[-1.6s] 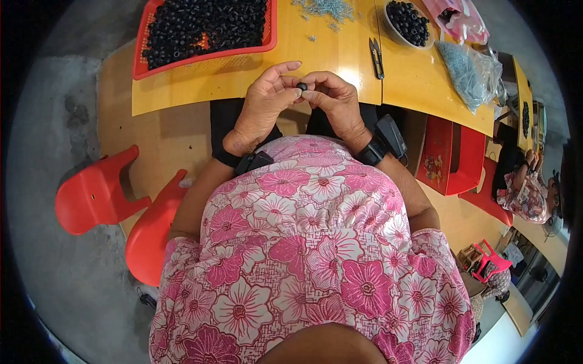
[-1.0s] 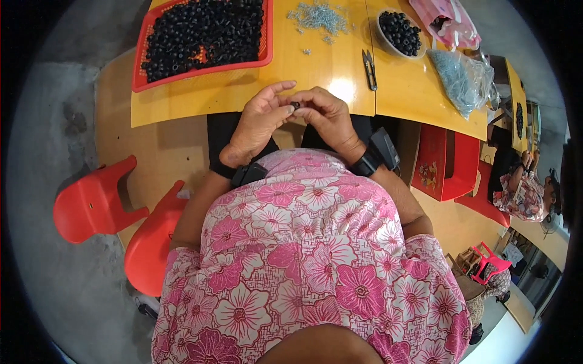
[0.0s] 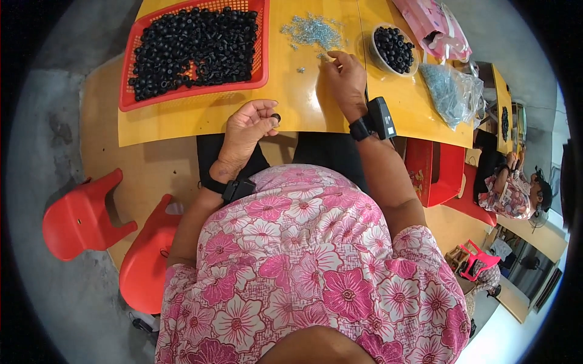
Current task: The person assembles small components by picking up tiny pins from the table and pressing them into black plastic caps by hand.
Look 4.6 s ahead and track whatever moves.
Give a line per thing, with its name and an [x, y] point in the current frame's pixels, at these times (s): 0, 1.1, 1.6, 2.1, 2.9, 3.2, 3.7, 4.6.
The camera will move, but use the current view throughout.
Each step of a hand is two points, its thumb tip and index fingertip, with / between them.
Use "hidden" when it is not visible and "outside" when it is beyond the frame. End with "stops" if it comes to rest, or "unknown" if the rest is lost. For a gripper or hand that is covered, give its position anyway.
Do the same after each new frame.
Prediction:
tiny silver metal pin: hidden hidden hidden hidden [325, 58] [328, 56] [316, 73] [286, 114]
right hand: [328, 64]/[331, 58] [332, 65]/[333, 63] [334, 66]/[335, 62] [335, 59]/[337, 56] [330, 56]/[328, 60] [330, 57]/[328, 65] [322, 75]/[319, 76] [295, 121]/[290, 110]

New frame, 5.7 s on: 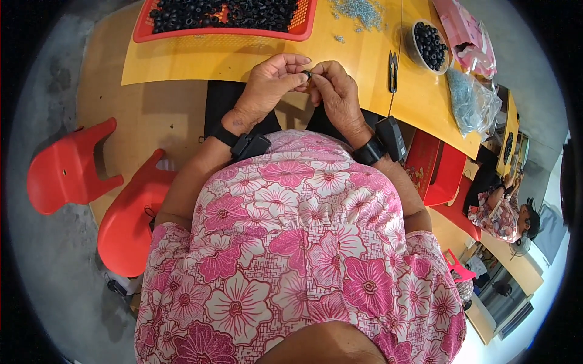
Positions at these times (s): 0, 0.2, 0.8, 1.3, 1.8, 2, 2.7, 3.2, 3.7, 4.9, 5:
round black plastic cap: [306, 75] [305, 74] [307, 77] [309, 84] [310, 81] [309, 84] [312, 84] [313, 83] [299, 82] [302, 88] [302, 90]
small black plastic insert: hidden hidden hidden hidden hidden hidden hidden hidden [315, 34] [313, 93] [313, 94]
left hand: [303, 76]/[308, 62] [302, 76]/[308, 62] [304, 80]/[311, 65] [308, 89]/[315, 70] [306, 83]/[313, 63] [306, 85]/[312, 67] [307, 87]/[315, 70] [308, 86]/[316, 69] [295, 87]/[299, 69] [291, 90]/[301, 79] [291, 91]/[301, 80]
right hand: [315, 78]/[315, 79] [315, 76]/[315, 78] [318, 79]/[321, 80] [318, 82]/[320, 88] [320, 77]/[317, 81] [316, 81]/[314, 81] [280, 19]/[268, 13] [279, 22]/[270, 16] [320, 39]/[314, 38] [321, 96]/[319, 96] [321, 98]/[319, 98]

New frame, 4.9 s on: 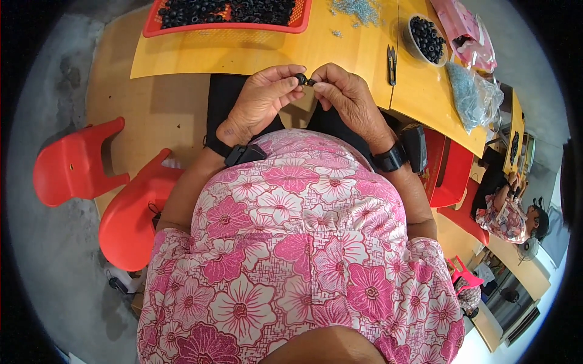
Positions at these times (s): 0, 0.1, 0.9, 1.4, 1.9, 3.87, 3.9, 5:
right hand: [319, 85]/[317, 86] [318, 87]/[317, 88] [314, 91]/[314, 93] [315, 90]/[314, 93] [321, 85]/[314, 85] [318, 86]/[304, 98] [318, 87]/[304, 98] [307, 90]/[303, 85]

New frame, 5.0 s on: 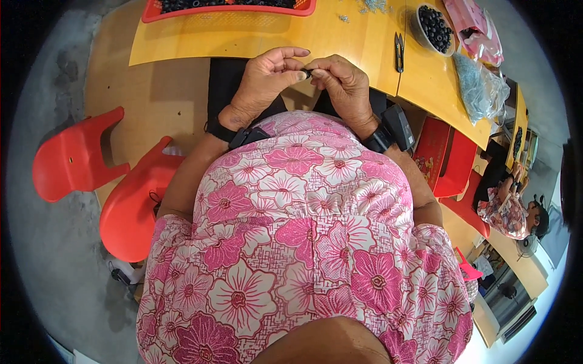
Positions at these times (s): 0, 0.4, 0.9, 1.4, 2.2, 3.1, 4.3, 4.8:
round black plastic cap: [304, 72] [303, 69] [303, 69] [304, 68] [303, 69] [309, 66] [312, 63] [310, 68]
small black plastic insert: [310, 72] [308, 69] [308, 68] [309, 67] [311, 68] [314, 68] [320, 65] [317, 69]
right hand: [315, 73]/[311, 69] [312, 72]/[308, 69] [313, 69]/[306, 65] [313, 71]/[310, 63] [319, 67]/[308, 69] [326, 63]/[305, 66] [333, 58]/[314, 69] [329, 64]/[309, 72]

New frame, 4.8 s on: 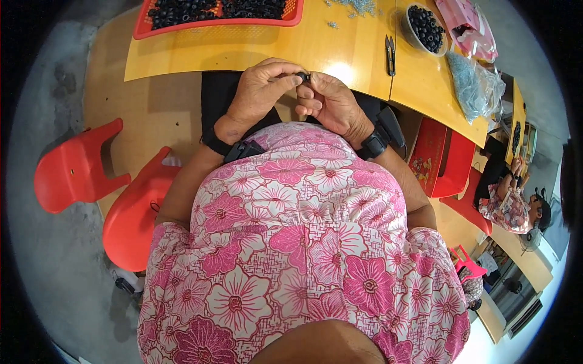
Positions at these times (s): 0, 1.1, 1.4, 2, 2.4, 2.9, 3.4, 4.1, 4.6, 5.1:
left hand: [295, 81]/[299, 72] [308, 87]/[309, 71] [305, 83]/[311, 71] [300, 78]/[307, 64] [309, 81]/[314, 66] [307, 80]/[310, 67] [302, 78]/[309, 67] [303, 82]/[306, 66] [299, 74]/[300, 62] [301, 77]/[299, 65]
right hand: [319, 72]/[300, 82] [304, 80]/[293, 79] [315, 70]/[297, 76] [328, 65]/[308, 71] [305, 81]/[296, 82] [306, 78]/[295, 77] [327, 67]/[309, 78] [324, 67]/[304, 78] [322, 66]/[305, 76] [317, 70]/[311, 69]

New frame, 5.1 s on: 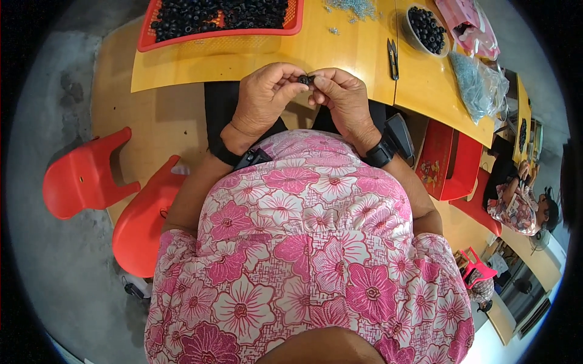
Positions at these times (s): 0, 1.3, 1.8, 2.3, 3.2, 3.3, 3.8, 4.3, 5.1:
round black plastic cap: [303, 80] [305, 84] [304, 85] [305, 81] [304, 85] [305, 87] [310, 87] [309, 85] [316, 79]
left hand: [301, 87]/[299, 75] [301, 89]/[303, 77] [313, 92]/[310, 76] [310, 86]/[311, 72] [302, 90]/[305, 79] [303, 91]/[306, 79] [305, 97]/[308, 83] [319, 91]/[317, 79] [311, 86]/[317, 73]
right hand: [318, 79]/[312, 78] [325, 79]/[307, 88] [310, 87]/[300, 85] [309, 85]/[302, 80] [321, 80]/[309, 91] [323, 83]/[310, 95] [322, 85]/[309, 95] [314, 90]/[306, 82] [330, 75]/[314, 79]

